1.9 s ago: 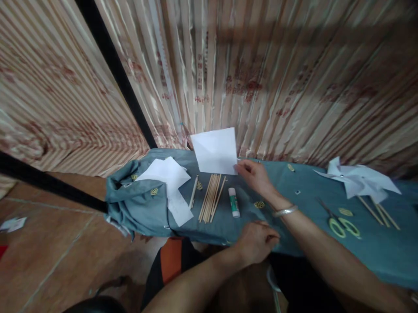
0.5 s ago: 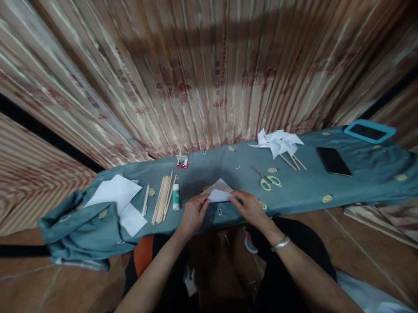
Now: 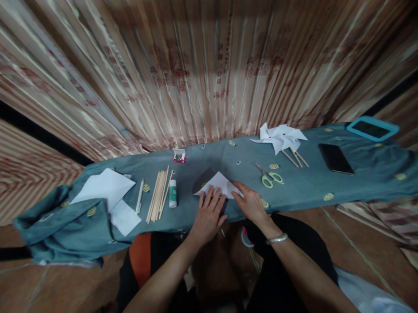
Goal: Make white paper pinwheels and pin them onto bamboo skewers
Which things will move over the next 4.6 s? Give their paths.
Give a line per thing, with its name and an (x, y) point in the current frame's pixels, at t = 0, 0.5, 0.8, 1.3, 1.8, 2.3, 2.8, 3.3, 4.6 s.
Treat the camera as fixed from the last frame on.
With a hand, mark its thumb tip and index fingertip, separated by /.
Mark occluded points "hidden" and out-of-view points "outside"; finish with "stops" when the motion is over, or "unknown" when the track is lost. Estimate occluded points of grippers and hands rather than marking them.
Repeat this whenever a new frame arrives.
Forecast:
white square paper sheet: (219, 185) (220, 188) (220, 188) (220, 188) (220, 190) (218, 188) (225, 183) (215, 192) (210, 195)
right hand: (233, 192)/(231, 183) (235, 193)/(233, 188) (235, 194)/(234, 189) (229, 195)/(231, 184) (251, 197)/(245, 187) (232, 188)/(230, 187) (226, 200)/(223, 200) (237, 202)/(221, 196) (231, 198)/(229, 200)

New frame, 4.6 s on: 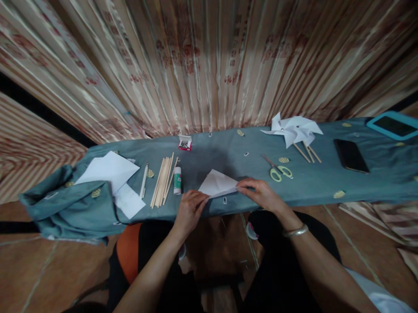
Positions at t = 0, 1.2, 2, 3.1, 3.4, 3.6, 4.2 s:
left hand: (207, 198)/(210, 198) (226, 209)/(225, 189) (226, 207)/(224, 187) (210, 213)/(210, 193) (197, 221)/(197, 201) stops
right hand: (238, 188)/(235, 190) (232, 180)/(232, 184) (231, 179)/(232, 183) (241, 185)/(241, 172) (246, 184)/(243, 174) (249, 184)/(243, 174) (234, 184)/(230, 180)

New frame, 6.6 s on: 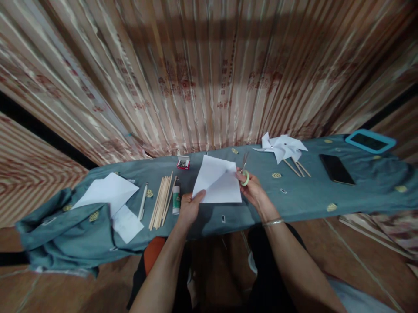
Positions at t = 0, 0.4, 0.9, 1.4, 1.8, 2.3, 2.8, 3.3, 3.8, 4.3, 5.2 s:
white square paper sheet: (217, 181) (216, 187) (208, 184) (209, 177) (209, 178) (195, 169) (200, 171) (201, 172) (202, 172) stops
green-handled scissors: (244, 172) (240, 174) (233, 186) (230, 183) (229, 183) (226, 205) (228, 209) (227, 207) stops
left hand: (207, 191)/(204, 198) (202, 184)/(200, 183) (200, 183)/(196, 180) (199, 182)/(195, 182) (201, 183)/(197, 182) (184, 176)/(180, 175) (189, 177)/(185, 174) (191, 177)/(187, 176) (192, 178)/(188, 176) (192, 178)/(188, 176) (195, 179)/(191, 178)
right hand: (234, 174)/(234, 170) (226, 178)/(231, 176) (221, 188)/(223, 183) (219, 188)/(223, 182) (216, 186)/(222, 182) (221, 211)/(216, 207) (223, 215)/(218, 213) stops

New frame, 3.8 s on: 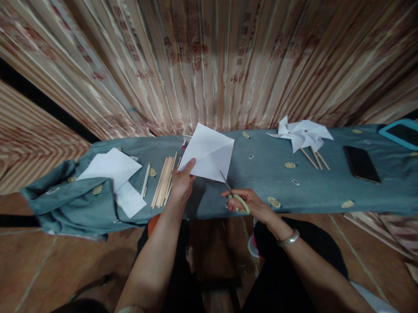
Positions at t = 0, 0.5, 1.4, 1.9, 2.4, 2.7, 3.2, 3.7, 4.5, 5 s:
white square paper sheet: (208, 154) (208, 154) (211, 156) (214, 159) (216, 159) (216, 159) (216, 160) (209, 157) (227, 187) (232, 160)
green-handled scissors: (233, 194) (232, 194) (232, 192) (232, 192) (233, 191) (233, 191) (233, 192) (234, 193) (259, 174) (261, 163)
left hand: (197, 159)/(192, 157) (196, 159)/(192, 157) (200, 161)/(196, 160) (204, 163)/(200, 161) (206, 164)/(201, 162) (206, 164)/(202, 162) (207, 164)/(202, 162) (199, 161)/(194, 159) (217, 178)/(213, 176) (214, 171)/(216, 170)
right hand: (227, 202)/(222, 198) (226, 203)/(222, 199) (225, 202)/(221, 197) (225, 199)/(222, 195) (225, 198)/(223, 195) (225, 198)/(223, 195) (224, 198)/(224, 196) (230, 201)/(228, 202) (246, 184)/(248, 175) (245, 164)/(250, 162)

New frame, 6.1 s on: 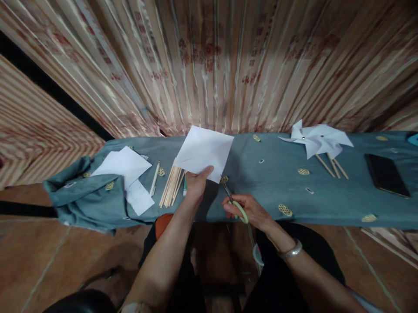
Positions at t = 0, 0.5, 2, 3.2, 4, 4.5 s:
white square paper sheet: (204, 154) (207, 155) (207, 154) (214, 157) (219, 160) (220, 161)
left hand: (214, 166)/(207, 160) (215, 167)/(209, 160) (215, 167)/(209, 164) (218, 173)/(213, 170) (222, 176)/(217, 172) (223, 178)/(218, 173)
right hand: (221, 208)/(223, 209) (220, 208)/(222, 212) (218, 207)/(222, 209) (220, 204)/(223, 204) (221, 200)/(222, 200) (221, 199)/(223, 199)

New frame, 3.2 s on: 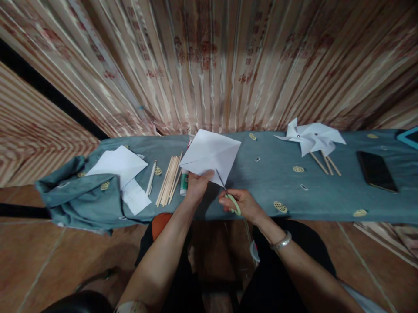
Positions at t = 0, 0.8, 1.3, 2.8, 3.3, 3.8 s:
white square paper sheet: (211, 156) (216, 159) (216, 160) (218, 160) (203, 154) (235, 184)
green-handled scissors: (227, 194) (229, 193) (228, 191) (229, 191) (246, 195) (272, 176)
left hand: (215, 171)/(210, 168) (219, 175)/(214, 171) (219, 176)/(215, 172) (221, 176)/(215, 172) (210, 171)/(204, 165) (221, 197)/(219, 198)
right hand: (216, 202)/(219, 202) (217, 198)/(219, 199) (218, 197)/(220, 197) (217, 195)/(223, 201) (238, 203)/(236, 201) (259, 179)/(254, 177)

